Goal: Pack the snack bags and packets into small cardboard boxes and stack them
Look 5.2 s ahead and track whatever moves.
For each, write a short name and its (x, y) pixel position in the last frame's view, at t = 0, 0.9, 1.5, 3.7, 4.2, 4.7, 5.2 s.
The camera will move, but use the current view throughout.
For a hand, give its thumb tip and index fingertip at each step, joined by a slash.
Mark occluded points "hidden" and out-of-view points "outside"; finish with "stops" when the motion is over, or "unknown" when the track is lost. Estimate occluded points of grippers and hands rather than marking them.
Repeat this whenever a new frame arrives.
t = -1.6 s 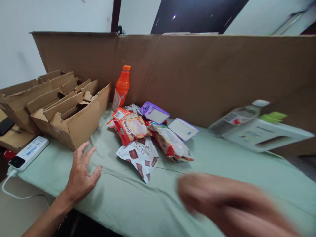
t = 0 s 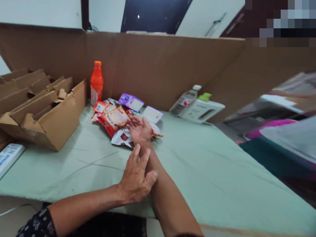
taped cardboard box: (47, 123) (47, 123) (47, 123) hidden hidden (96, 158) (95, 159)
purple tissue pack: (131, 102) (131, 102) (131, 102) (131, 102) (129, 102) (140, 113) (76, 150)
left hand: (158, 177)/(149, 151) outside (90, 176)/(98, 164) unknown
right hand: (142, 118)/(131, 120) (146, 125)/(141, 122) (142, 127)/(138, 125) (135, 119)/(132, 118) (133, 106)/(134, 98) (144, 116)/(139, 100) (81, 151)/(81, 146)

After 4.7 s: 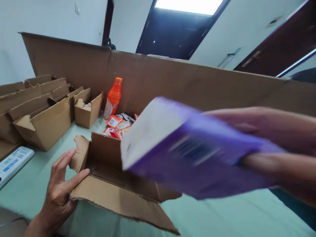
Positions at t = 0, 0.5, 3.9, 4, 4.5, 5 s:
purple tissue pack: (193, 150) (92, 167) (102, 164) stops
purple tissue pack: (172, 138) (172, 138) (173, 164) (152, 166) (130, 171) (130, 170)
left hand: (81, 183)/(90, 172) (74, 181)/(88, 175) (86, 184)/(97, 172) (89, 185)/(96, 173) (88, 187)/(96, 177) (87, 183)/(96, 173)
right hand: (207, 159)/(191, 133) (98, 170)/(96, 162) (175, 176)/(164, 143) (162, 175)/(149, 147) (134, 185)/(123, 158) (132, 182)/(121, 156)

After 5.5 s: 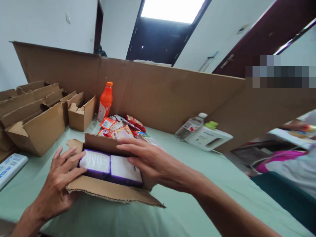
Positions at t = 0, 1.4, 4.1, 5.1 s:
taped cardboard box: (113, 178) (114, 167) hidden (241, 169)
clear and red snack bag: (147, 139) (147, 139) (147, 139) (152, 150)
left hand: (78, 181)/(89, 171) (87, 166)/(96, 158) (114, 178)/(119, 173) (88, 113)/(81, 104)
right hand: (130, 159)/(116, 153) (130, 201)/(118, 162) unknown

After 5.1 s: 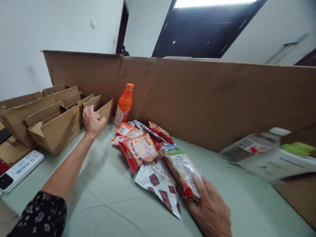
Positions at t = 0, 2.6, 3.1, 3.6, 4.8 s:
small cardboard box: (103, 112) (127, 217) (113, 229) outside (132, 228)
clear and red snack bag: (182, 170) (228, 203) (231, 213) hidden (125, 212)
left hand: (103, 116)/(97, 106) (64, 223)/(72, 233) (62, 226)/outside (62, 222)/(68, 233) (86, 221)/(97, 192)
right hand: (187, 190)/(194, 173) (252, 222)/(256, 220) (223, 194)/(231, 204) unknown

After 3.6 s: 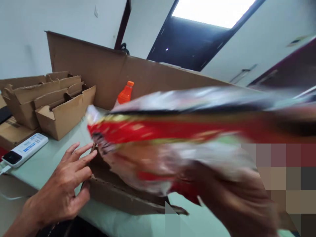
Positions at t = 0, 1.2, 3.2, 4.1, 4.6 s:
small cardboard box: (128, 188) (140, 178) (288, 225) stops
open cardboard box: (60, 115) (60, 115) (60, 115) (64, 113) (138, 179)
left hand: (84, 180)/(90, 186) (99, 181)/(109, 161) (124, 178)/(127, 178) (65, 112)/(63, 112) (99, 180)/(120, 185)

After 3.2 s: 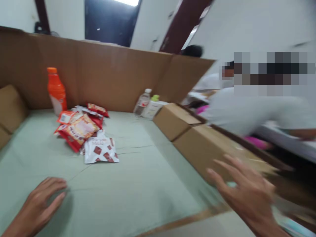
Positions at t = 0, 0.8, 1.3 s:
open cardboard box: (4, 137) outside (40, 204)
left hand: (63, 195)/(68, 191) outside outside
right hand: (205, 167)/(205, 160) (103, 162)/(101, 157) (121, 166)/(117, 159)

